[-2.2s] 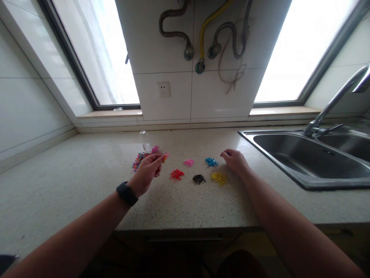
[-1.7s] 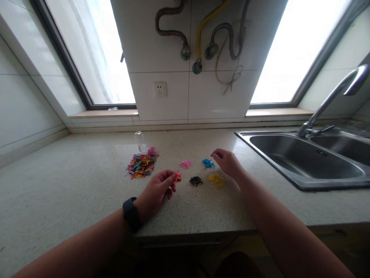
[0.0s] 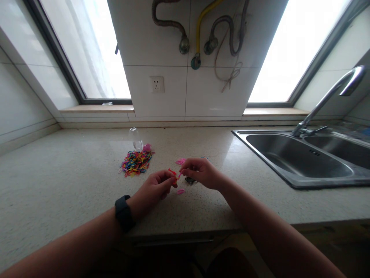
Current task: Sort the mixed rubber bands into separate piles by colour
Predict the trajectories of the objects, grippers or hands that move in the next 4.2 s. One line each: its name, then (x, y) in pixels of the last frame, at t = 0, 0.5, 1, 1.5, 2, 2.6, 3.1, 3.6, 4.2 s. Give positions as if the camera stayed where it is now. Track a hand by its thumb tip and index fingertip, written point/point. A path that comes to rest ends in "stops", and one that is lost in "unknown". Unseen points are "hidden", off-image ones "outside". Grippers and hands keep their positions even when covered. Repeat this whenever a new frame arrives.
pink rubber band: (179, 175) (188, 162) (189, 161) (186, 157) hidden hidden hidden hidden hidden
yellow rubber band: (175, 182) (175, 181) (175, 182) (176, 182) (177, 181) (176, 181) (175, 179) (175, 177) (175, 175)
red rubber band: (175, 178) (175, 177) (175, 178) (175, 178) (175, 178) (175, 177) (174, 175) (174, 177) (190, 160)
right hand: (181, 173)/(182, 173) (192, 162)/(190, 161) (193, 163)/(192, 161) (190, 160)/(189, 160) (185, 171)/(181, 160) (188, 164)/(185, 162) (182, 183)/(180, 176) (179, 182)/(177, 182) (191, 163)/(193, 162)

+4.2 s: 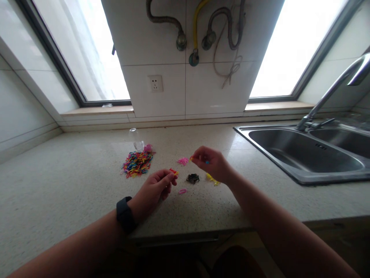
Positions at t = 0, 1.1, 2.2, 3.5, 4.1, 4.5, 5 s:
yellow rubber band: (176, 175) (213, 176) hidden hidden hidden hidden hidden
red rubber band: (191, 159) (210, 141) (203, 144) (187, 157) (176, 154) (166, 171) (166, 172)
yellow rubber band: (191, 158) (211, 139) (204, 142) (190, 158) (195, 152) stops
left hand: (175, 175)/(175, 179) (213, 177)/(214, 179) (170, 155)/(169, 155) (187, 159)/(184, 160) (175, 157)/(172, 158) (166, 171)/(165, 171) (165, 173)/(165, 174)
right hand: (192, 162)/(193, 161) (211, 140)/(211, 142) (205, 143)/(205, 145) (191, 160)/(191, 160) (195, 153)/(195, 154) stops

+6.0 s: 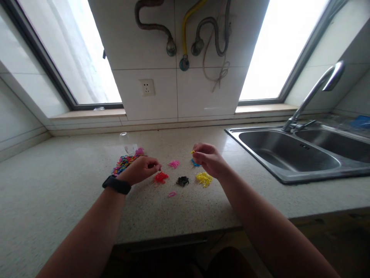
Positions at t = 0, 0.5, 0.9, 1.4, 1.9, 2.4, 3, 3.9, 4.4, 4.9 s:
pink rubber band: (171, 195) (171, 195) (171, 195) (171, 195) (172, 194) (172, 174) (167, 149) (171, 164) hidden hidden
yellow rubber band: (193, 152) (193, 155) (204, 174) hidden hidden hidden hidden hidden hidden hidden
left hand: (161, 168)/(159, 173) (160, 167)/(160, 170) (163, 170)/(160, 175) (171, 190)/(169, 189) (173, 197)/(170, 194) (172, 176)/(171, 178) (167, 153)/(168, 157) (172, 165)/(169, 164) (172, 170)/(173, 169) (143, 156)/(145, 156)
right hand: (193, 155)/(195, 154) (194, 157)/(194, 157) (207, 172)/(206, 173) (203, 156)/(205, 159) (200, 158)/(201, 161) (197, 158)/(198, 161) (197, 157)/(198, 160) (197, 158)/(198, 161) (196, 157)/(198, 160) (201, 150)/(202, 153)

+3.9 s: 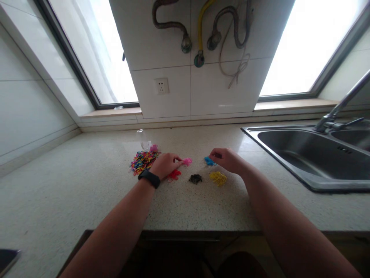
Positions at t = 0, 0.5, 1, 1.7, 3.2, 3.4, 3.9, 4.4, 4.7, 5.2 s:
black rubber band: hidden hidden hidden hidden (195, 179) (195, 187) stops
yellow rubber band: hidden hidden hidden hidden hidden hidden hidden hidden (148, 156) (156, 152)
left hand: (185, 162)/(182, 162) (185, 167)/(186, 166) (158, 152)/(159, 152) (146, 159)/(146, 159) (194, 179)/(197, 179) (192, 176)/(194, 176) (145, 142)/(148, 145) (133, 139)/(138, 143) stops
right hand: (210, 157)/(212, 160) (210, 156)/(211, 159) (215, 149)/(215, 152) (213, 150)/(214, 153) (210, 152)/(211, 155) (210, 153)/(210, 156) (198, 159)/(198, 160) (159, 157)/(157, 156) (149, 158)/(150, 157) (156, 153)/(157, 153)

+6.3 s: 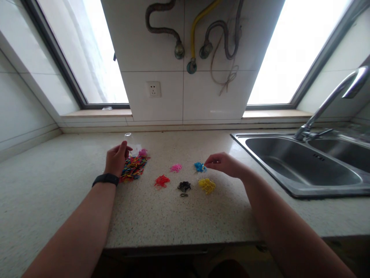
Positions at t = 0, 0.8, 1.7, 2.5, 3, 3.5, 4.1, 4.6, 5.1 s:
yellow rubber band: (204, 165) (207, 175) hidden hidden hidden hidden hidden hidden hidden
yellow rubber band: hidden hidden hidden (136, 153) (149, 151) (157, 155) (208, 186) (201, 184) hidden
left hand: (126, 143)/(131, 150) (129, 143)/(133, 151) (137, 160)/(135, 161) (140, 153)/(138, 154) (147, 151)/(147, 150) (157, 155)/(156, 155) (207, 190)/(206, 190) (199, 186)/(200, 186) (142, 146)/(145, 150)
right hand: (206, 166)/(205, 167) (207, 173)/(210, 177) (205, 165)/(213, 172) (206, 162)/(213, 170) (207, 161)/(213, 168) (207, 161)/(213, 168) (207, 161)/(212, 167) (208, 159)/(212, 167) (209, 158)/(213, 167)

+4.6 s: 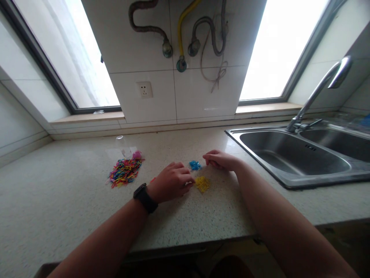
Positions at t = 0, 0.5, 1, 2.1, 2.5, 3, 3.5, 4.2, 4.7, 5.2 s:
red rubber band: hidden hidden hidden hidden hidden hidden (141, 162) (145, 161) (173, 141) (161, 159)
left hand: (193, 185)/(194, 185) (133, 148)/(138, 152) (97, 153)/(100, 156) (110, 155)/(113, 160) stops
right hand: (203, 157)/(207, 165) (203, 156)/(208, 164) (204, 156)/(208, 164) (203, 156)/(208, 164) (198, 160)/(200, 166) (159, 160)/(158, 161) (142, 165)/(141, 162) (149, 162)/(149, 162) (174, 145)/(174, 147) (165, 162)/(166, 164)

